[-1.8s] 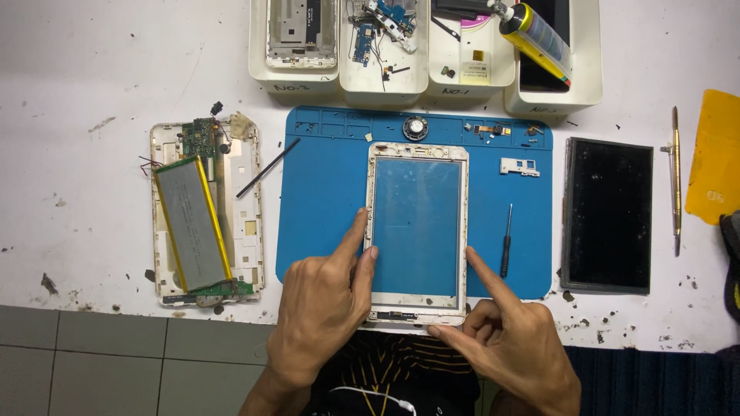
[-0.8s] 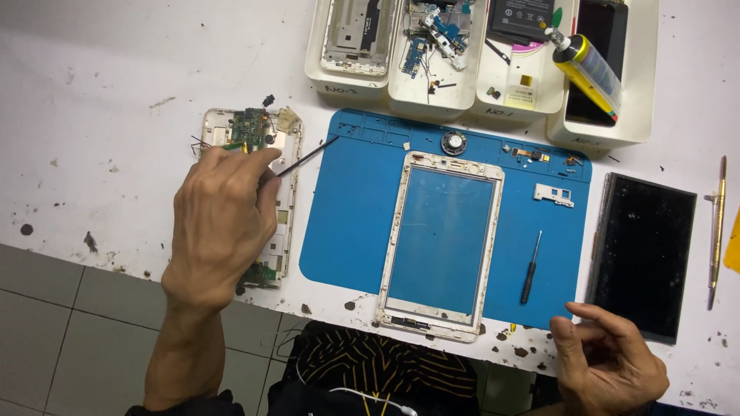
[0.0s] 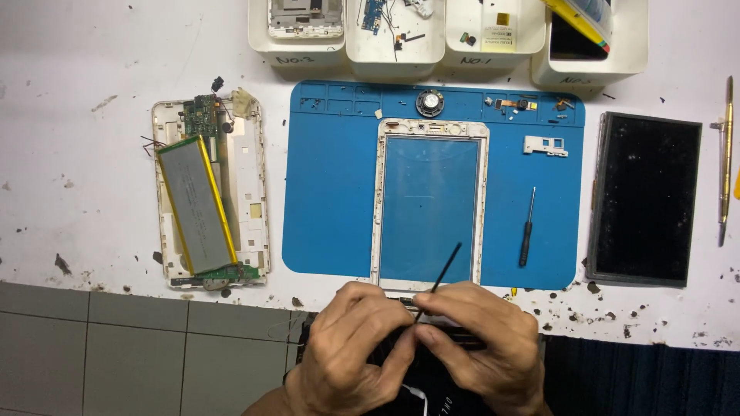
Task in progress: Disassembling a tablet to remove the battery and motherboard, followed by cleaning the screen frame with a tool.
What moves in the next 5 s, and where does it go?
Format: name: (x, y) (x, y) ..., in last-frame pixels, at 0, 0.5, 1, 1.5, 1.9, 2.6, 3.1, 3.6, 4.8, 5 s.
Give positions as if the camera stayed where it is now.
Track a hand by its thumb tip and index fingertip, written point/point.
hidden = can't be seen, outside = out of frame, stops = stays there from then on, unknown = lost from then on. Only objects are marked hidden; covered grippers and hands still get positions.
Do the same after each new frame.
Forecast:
thin black strip: (439, 281) (398, 278) (376, 266) (374, 263) (375, 267) (374, 311) (373, 302) (373, 302) (374, 286) (374, 285)
left hand: (416, 317)/(407, 316) (362, 244)/(361, 225) (368, 249)/(364, 235) (366, 249)/(364, 235) (356, 245)/(369, 232) stops
right hand: (417, 330)/(423, 294) (387, 337)/(389, 302) (370, 317)/(365, 288) (370, 315)/(365, 284) (365, 319)/(368, 292) (362, 366)/(372, 347) (359, 355)/(369, 325) (359, 344)/(366, 319) (358, 334)/(364, 312) (361, 325)/(367, 311)

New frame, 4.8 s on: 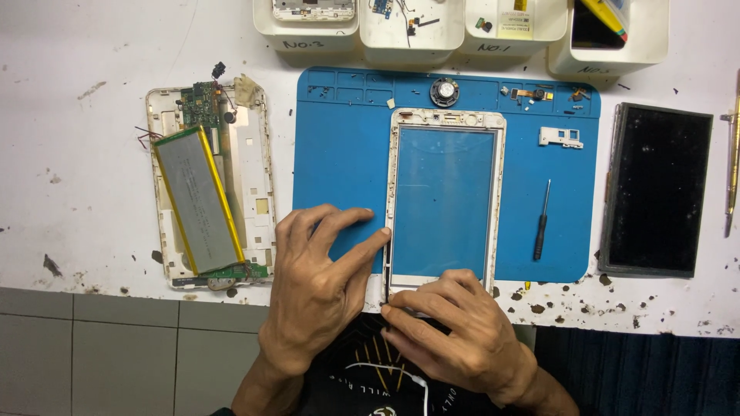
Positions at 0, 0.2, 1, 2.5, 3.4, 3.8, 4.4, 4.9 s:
grey cleaning cloth: hidden hidden hidden outside (387, 168) (414, 128) (468, 147) (385, 147)
left hand: (375, 243)/(386, 232) (375, 242)/(387, 233) (376, 246)/(385, 230) (341, 223)/(364, 201) (360, 240)/(349, 241) (355, 237)/(376, 215) (358, 231)/(383, 212) (355, 231)/(385, 208)
right hand: (377, 335)/(383, 312) (379, 325)/(387, 311) (396, 335)/(399, 322) (681, 226)/(683, 156) (417, 149)/(394, 138) (436, 151)/(410, 87) (448, 176)/(445, 107) (390, 168)/(380, 135)

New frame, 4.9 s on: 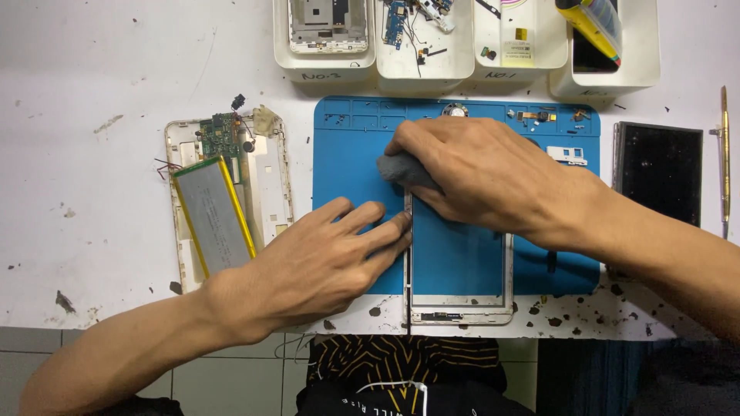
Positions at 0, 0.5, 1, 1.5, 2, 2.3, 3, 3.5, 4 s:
grey cleaning cloth: (405, 171) (410, 188) (407, 165) (414, 166) (413, 148) (414, 179) (417, 176) (421, 167) (411, 170)
right hand: (409, 191)/(400, 160) (411, 201)/(387, 170) (411, 190)/(395, 153) (407, 184)/(407, 159) (406, 168)/(423, 158) (411, 191)/(413, 173) (408, 191)/(409, 168) (405, 174)/(420, 161) (406, 176)/(419, 166)

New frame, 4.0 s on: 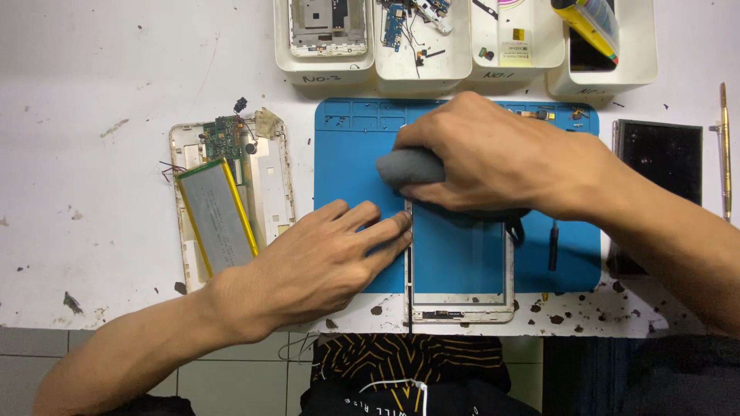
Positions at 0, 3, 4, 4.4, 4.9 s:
left hand: (376, 257)/(407, 230) (390, 123)/(388, 124) (349, 157)/(344, 156) (323, 150)/(315, 149) (344, 165)/(343, 155)
right hand: (405, 175)/(418, 165) (722, 277)/(723, 275) (697, 211)/(716, 187) (706, 191)/(721, 183) (706, 188)/(718, 184)

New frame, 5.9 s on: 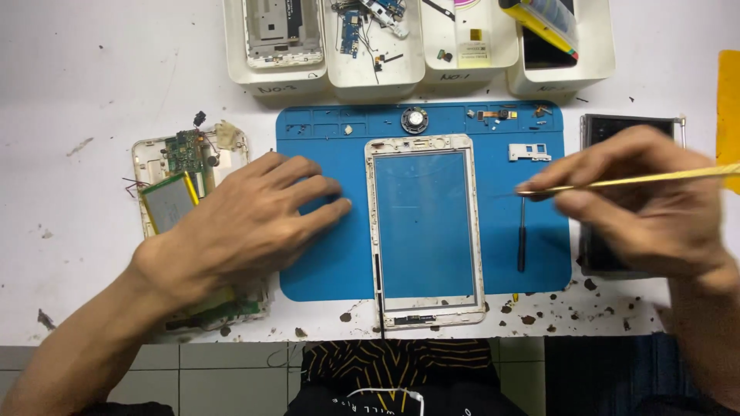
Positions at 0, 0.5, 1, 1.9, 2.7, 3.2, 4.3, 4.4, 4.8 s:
gold metal scraper tool: (630, 181) (435, 224) (394, 238) (387, 245) (384, 240) (390, 249) (394, 263) stops
left hand: (319, 222)/(342, 201) (338, 237)/(363, 212) (341, 236)/(362, 209) (342, 240)/(357, 210) (343, 240)/(360, 208) (343, 239)/(356, 210) (346, 242)/(359, 212) stops
right hand: (572, 193)/(578, 167) (407, 207)/(382, 195) (384, 213)/(365, 197) (381, 214)/(363, 204) (380, 216)/(366, 201) (382, 218)/(365, 205) (386, 224)/(365, 211) stops

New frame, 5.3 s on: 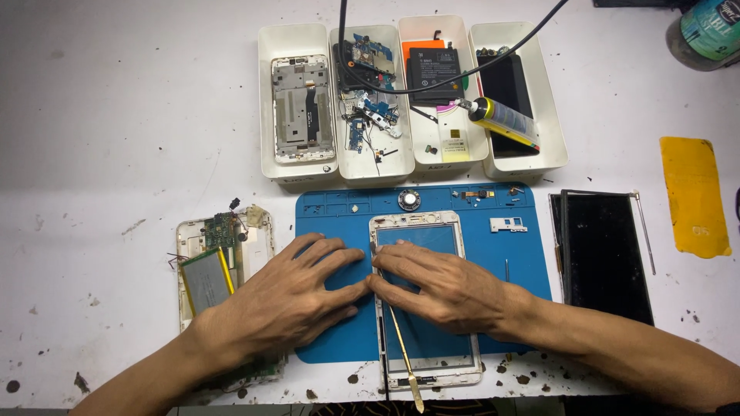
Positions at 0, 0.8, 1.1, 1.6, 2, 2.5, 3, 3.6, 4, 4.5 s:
gold metal scraper tool: (395, 326) (397, 322) (397, 318) (398, 317) (400, 324) (399, 316) (399, 317) (404, 341) stops

